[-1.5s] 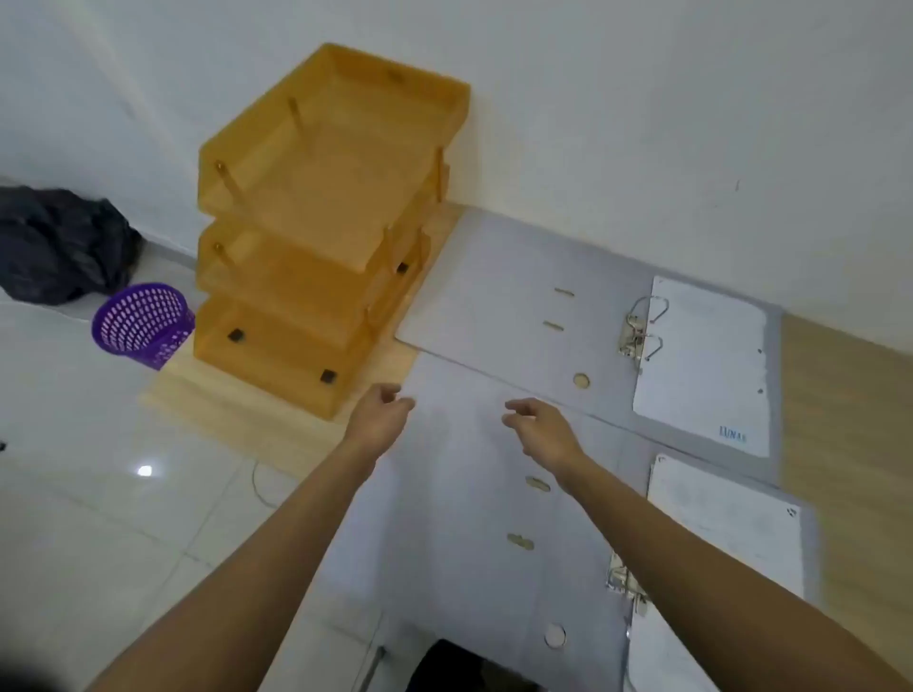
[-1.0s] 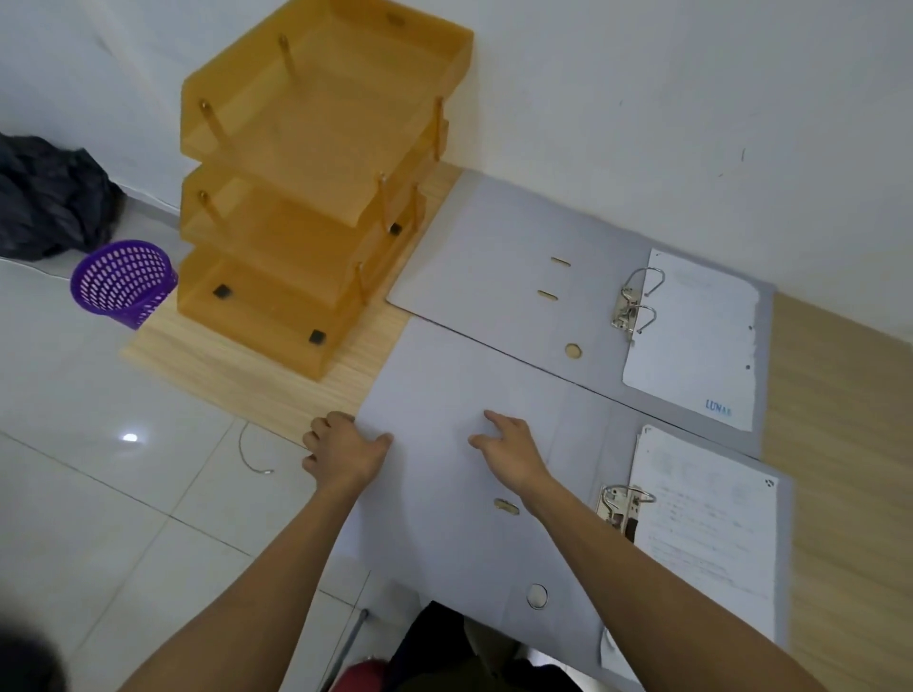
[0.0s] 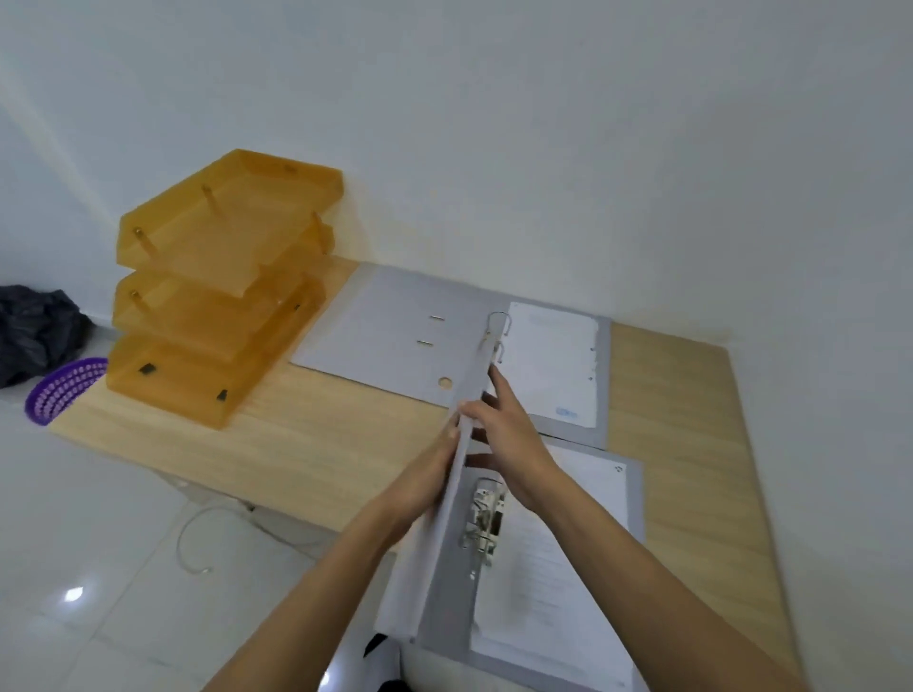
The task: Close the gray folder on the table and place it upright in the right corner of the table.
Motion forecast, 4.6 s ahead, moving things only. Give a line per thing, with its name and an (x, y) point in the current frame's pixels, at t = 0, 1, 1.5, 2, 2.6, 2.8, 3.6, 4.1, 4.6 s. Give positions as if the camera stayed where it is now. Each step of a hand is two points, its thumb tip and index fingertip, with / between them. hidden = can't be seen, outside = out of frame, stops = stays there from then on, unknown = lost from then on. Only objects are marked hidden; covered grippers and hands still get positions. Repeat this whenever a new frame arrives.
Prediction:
gray lever arch folder: (506, 542) (561, 561) (565, 562) (576, 548) (648, 428) (680, 402) (775, 368) (799, 345) (795, 349)
left hand: (465, 419)/(485, 410) (509, 532)/(469, 521) (528, 551)/(485, 537) (525, 476)/(540, 509) (672, 440)/(671, 409) (675, 448)/(676, 375) (776, 425)/(764, 340) (809, 402)/(786, 324) (804, 403)/(783, 331)
right hand: (461, 404)/(479, 360) (554, 554)/(575, 491) (556, 565)/(579, 505) (574, 505)/(601, 492) (693, 376)/(708, 366) (674, 398)/(724, 353) (798, 419)/(817, 412) (823, 397)/(840, 399) (817, 400)/(820, 403)

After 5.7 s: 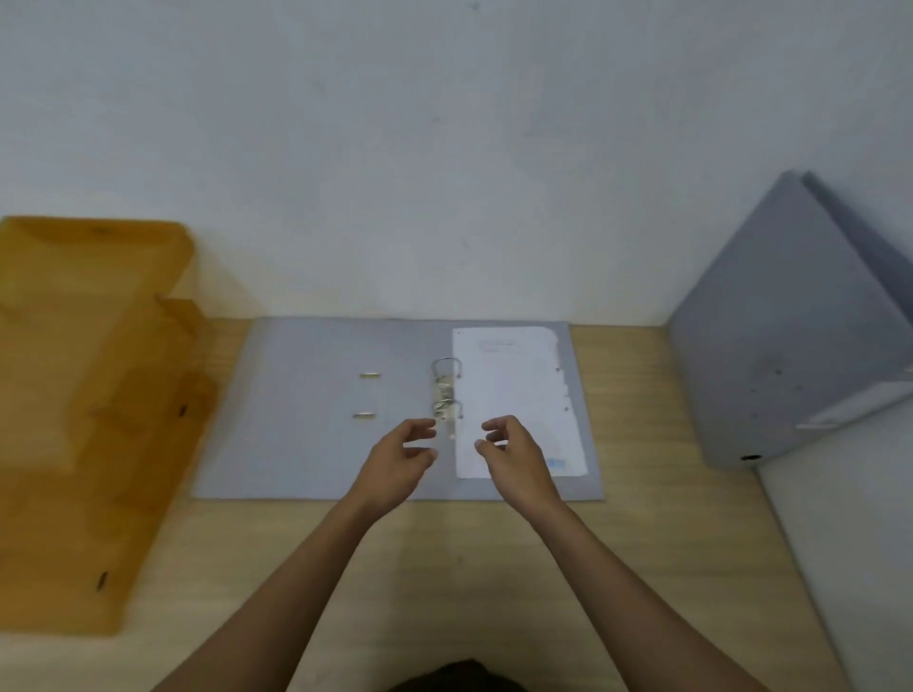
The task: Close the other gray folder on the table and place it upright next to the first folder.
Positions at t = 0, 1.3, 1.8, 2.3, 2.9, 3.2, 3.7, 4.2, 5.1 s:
gray lever arch folder: (407, 408) (444, 442) (415, 452) (470, 446) (510, 468) (515, 473) (524, 475) (554, 420) (701, 374)
left hand: (433, 448)/(435, 421) (258, 474)/(238, 470) (219, 438)/(214, 404) (420, 388)/(415, 366) (474, 491)/(433, 458) (492, 504)/(440, 461) (463, 445)/(497, 468) (576, 420)/(575, 414) (742, 480)/(713, 374)
right hand: (479, 438)/(482, 426) (317, 479)/(335, 449) (254, 450)/(280, 423) (410, 373)/(418, 342) (559, 483)/(585, 429) (520, 516)/(518, 457) (530, 469)/(546, 448) (574, 410)/(593, 367) (773, 476)/(774, 439)

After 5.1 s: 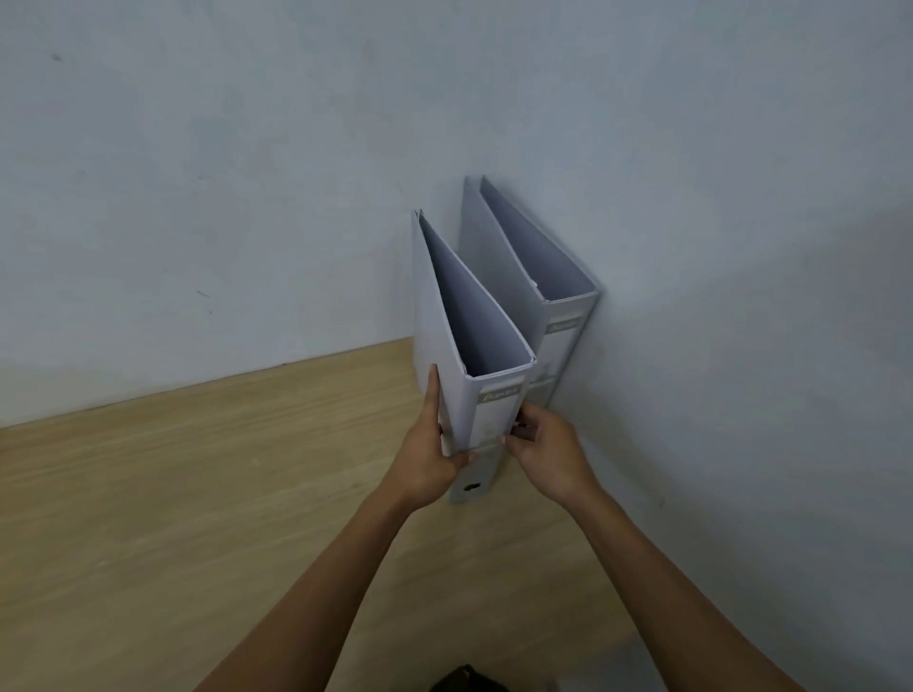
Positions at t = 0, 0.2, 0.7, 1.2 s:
gray lever arch folder: (471, 364) (484, 351) (483, 323) (480, 318)
left hand: (475, 452)/(430, 364) (485, 433)/(443, 349) (488, 402)/(449, 327) (483, 397)/(445, 322)
right hand: (498, 440)/(484, 408) (510, 420)/(506, 395) (511, 389)/(529, 391) (507, 382)/(521, 387)

